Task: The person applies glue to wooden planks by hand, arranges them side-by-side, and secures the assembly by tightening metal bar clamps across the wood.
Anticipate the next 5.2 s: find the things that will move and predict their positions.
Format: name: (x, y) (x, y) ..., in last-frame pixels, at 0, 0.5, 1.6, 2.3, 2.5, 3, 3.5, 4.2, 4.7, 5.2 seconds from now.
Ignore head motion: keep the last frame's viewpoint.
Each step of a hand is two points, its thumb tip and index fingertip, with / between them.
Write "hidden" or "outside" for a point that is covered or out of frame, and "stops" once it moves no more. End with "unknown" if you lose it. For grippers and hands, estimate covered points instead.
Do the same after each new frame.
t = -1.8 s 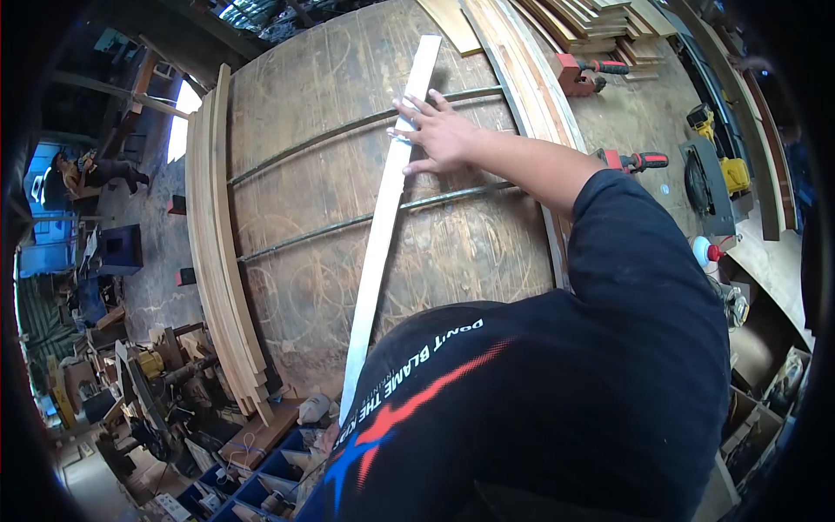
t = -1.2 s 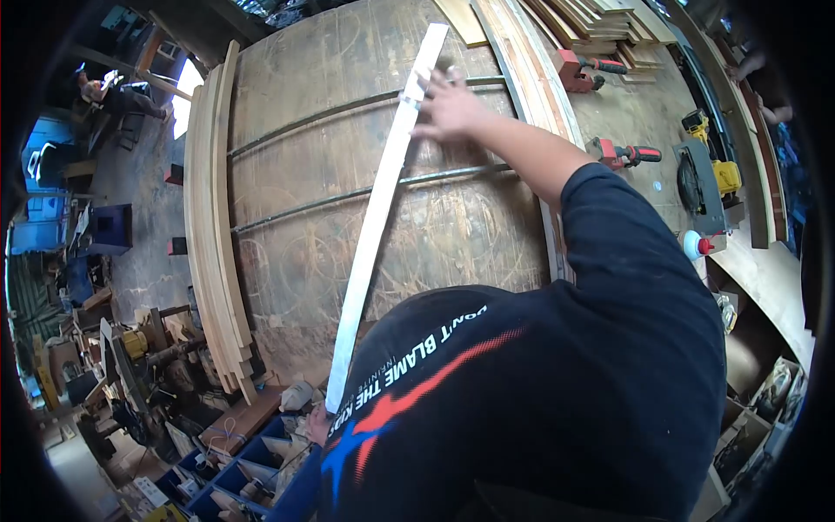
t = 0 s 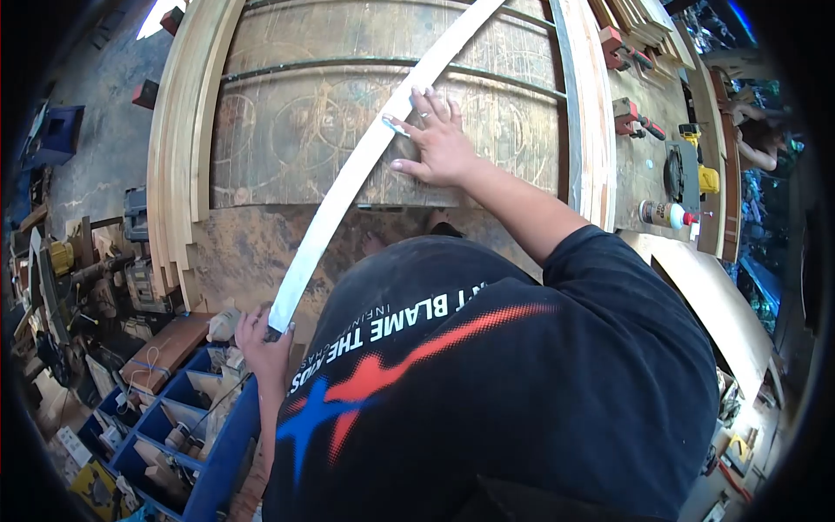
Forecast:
glue-coated wooden plank: (378, 137) (379, 145) (442, 146) (482, 92) (546, 112) (558, 95) (560, 104) (543, 98) (569, 105) (567, 106)
left hand: (287, 329)/(269, 311) (297, 336)/(277, 320) (383, 351)/(364, 344) (468, 319)/(457, 308) (501, 297)/(492, 287) (522, 292)/(504, 277) (546, 120)/(524, 117) (550, 108)/(543, 108) (576, 113)/(573, 113) (573, 110)/(571, 110)
right hand: (392, 166)/(391, 118) (365, 204)/(362, 152) (401, 340)/(390, 305) (465, 204)/(469, 200) (521, 187)/(528, 185) (541, 187)/(561, 189) (549, 223)/(547, 216) (555, 371)/(541, 367) (519, 366)/(507, 365) (521, 362)/(508, 364)

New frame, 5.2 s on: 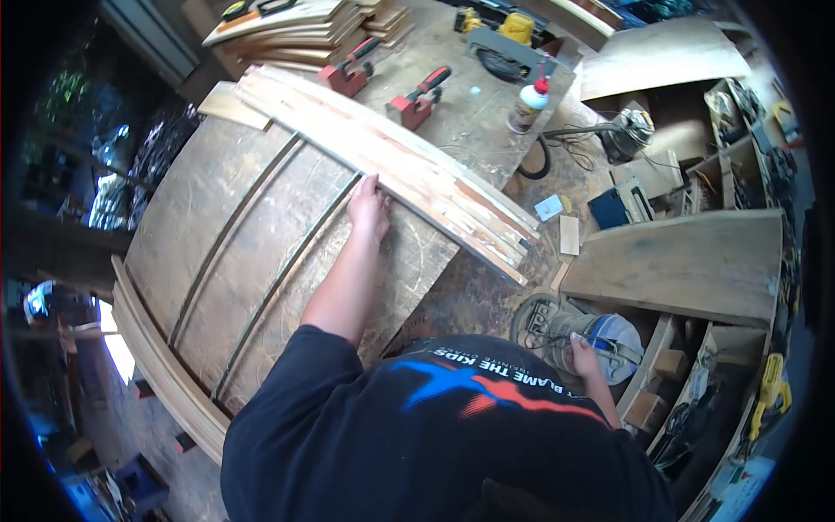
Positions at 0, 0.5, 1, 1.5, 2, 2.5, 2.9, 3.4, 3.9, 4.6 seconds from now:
pale wooden plank: (205, 402) (205, 402) (205, 402) (205, 402) (205, 402) (203, 394) (205, 388) (321, 234) (374, 186) (373, 187)
left hand: (372, 176)/(374, 173) (357, 178)/(359, 186) (393, 273)/(391, 272) (376, 389)/(361, 384) (236, 420)/(217, 426) (231, 420)/(215, 417) (225, 401)/(211, 406) (348, 260)/(335, 261) (412, 209)/(394, 208) (416, 211)/(400, 212)
right hand: (572, 336)/(568, 344) (593, 330)/(587, 338) (618, 290)/(617, 305) (577, 223)/(567, 224) (578, 194)/(570, 187) (479, 234)/(478, 213) (546, 226)/(547, 212) (631, 203)/(629, 193) (648, 208)/(646, 197) (632, 204)/(630, 192)

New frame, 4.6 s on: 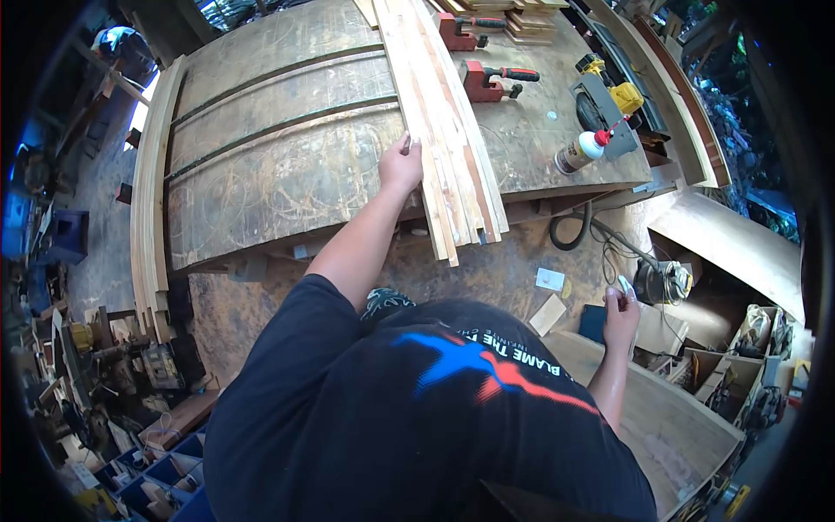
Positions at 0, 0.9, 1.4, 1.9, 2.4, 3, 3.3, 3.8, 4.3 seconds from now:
pale wooden plank: (406, 110) (400, 94) (402, 88) (405, 99) stops
left hand: (418, 140)/(408, 138) (365, 41)/(369, 41) (370, 43)/(378, 45) (373, 44)/(379, 46) (376, 43)/(380, 44) (350, 50)/(364, 53) (305, 118)/(321, 120) (297, 211)/(313, 206) (229, 254)/(241, 248)
right hand: (611, 291)/(618, 283) (458, 18)/(456, 24) (441, 17)/(454, 39) (443, 20)/(453, 42) (443, 20)/(452, 38) (417, 46)/(431, 39) (526, 180)/(542, 160) (562, 310)/(580, 291) (510, 341)/(519, 336)

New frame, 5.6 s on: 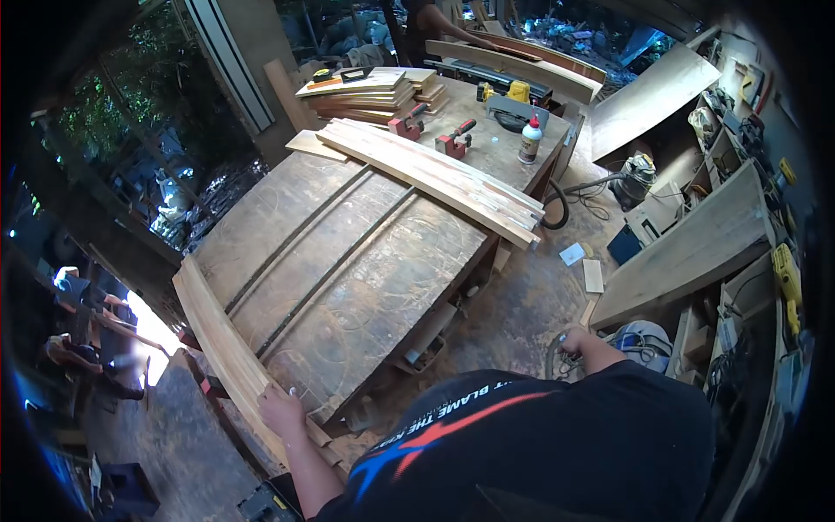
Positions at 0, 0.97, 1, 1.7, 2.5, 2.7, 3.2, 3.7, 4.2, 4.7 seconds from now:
right hand: (557, 353)/(566, 350) (549, 347)/(559, 351) (549, 347)/(559, 351) (550, 351)/(561, 355) (554, 347)/(567, 352) (554, 349)/(563, 351) (551, 345)/(557, 346) (553, 349)/(559, 349) (555, 348)/(561, 348) (573, 315)/(578, 316)

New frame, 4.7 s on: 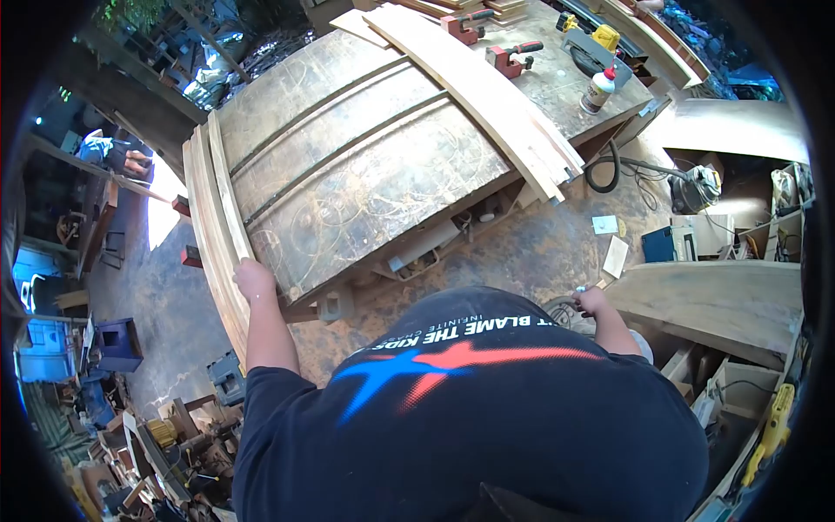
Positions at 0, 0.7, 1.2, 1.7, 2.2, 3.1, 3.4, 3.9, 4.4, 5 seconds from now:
pale wooden plank: (235, 222) (344, 151) (418, 118) (439, 110) (444, 113) (446, 104) stops
pale wooden plank: hidden hidden hidden hidden hidden hidden (235, 231) (235, 231) (232, 236) (310, 185)
left hand: (254, 268)/(248, 267) (375, 195)/(379, 187) (452, 163)/(451, 153) (471, 153)/(474, 144) (473, 149)/(475, 140) (482, 143)/(476, 131) (467, 146)/(448, 144) (258, 299)/(248, 295) (250, 299)/(241, 296) (369, 239)/(344, 235)
right hand: (570, 294)/(576, 298) (611, 283)/(615, 287) (625, 303)/(629, 308) (624, 297)/(628, 303) (622, 295)/(626, 300) (619, 307)/(622, 311) (616, 303)/(619, 306) (613, 295)/(615, 299) (606, 280)/(609, 283) (602, 287)/(605, 290)

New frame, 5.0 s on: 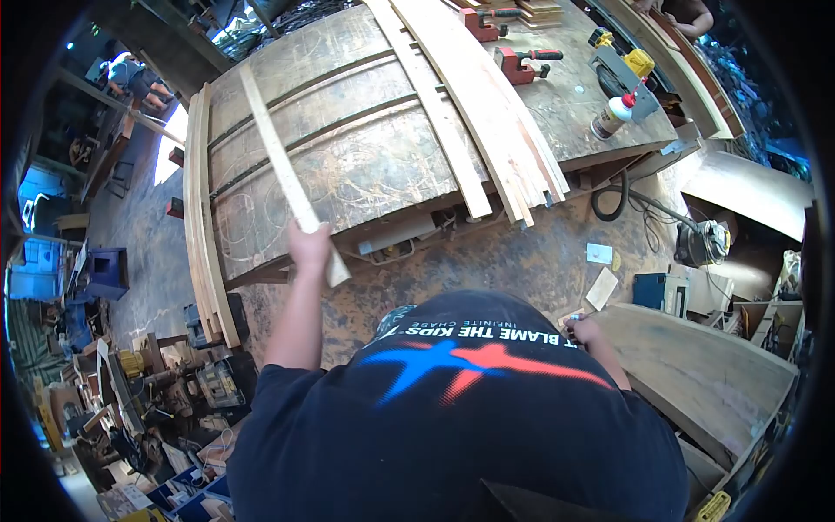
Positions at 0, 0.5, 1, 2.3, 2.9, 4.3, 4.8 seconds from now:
pale wooden plank: (280, 163) (396, 127) (421, 121) stops
pale wooden plank: hidden hidden (209, 214) (198, 215) (335, 154) (411, 140) (411, 140)
pale wooden plank: hidden hidden hidden hidden (201, 204) (196, 213) (232, 187)
left hand: (324, 224)/(303, 216) (434, 187)/(415, 177) (458, 184)/(442, 173) (212, 271)/(204, 266) (365, 213)/(355, 210) (214, 277)/(205, 272) (269, 251)/(246, 246)
right hand: (565, 321)/(568, 325) (572, 327)/(575, 331) (571, 329)/(573, 332) (556, 306)/(561, 307) (554, 306)/(560, 309) (561, 306)/(564, 306) (553, 307)/(558, 308)

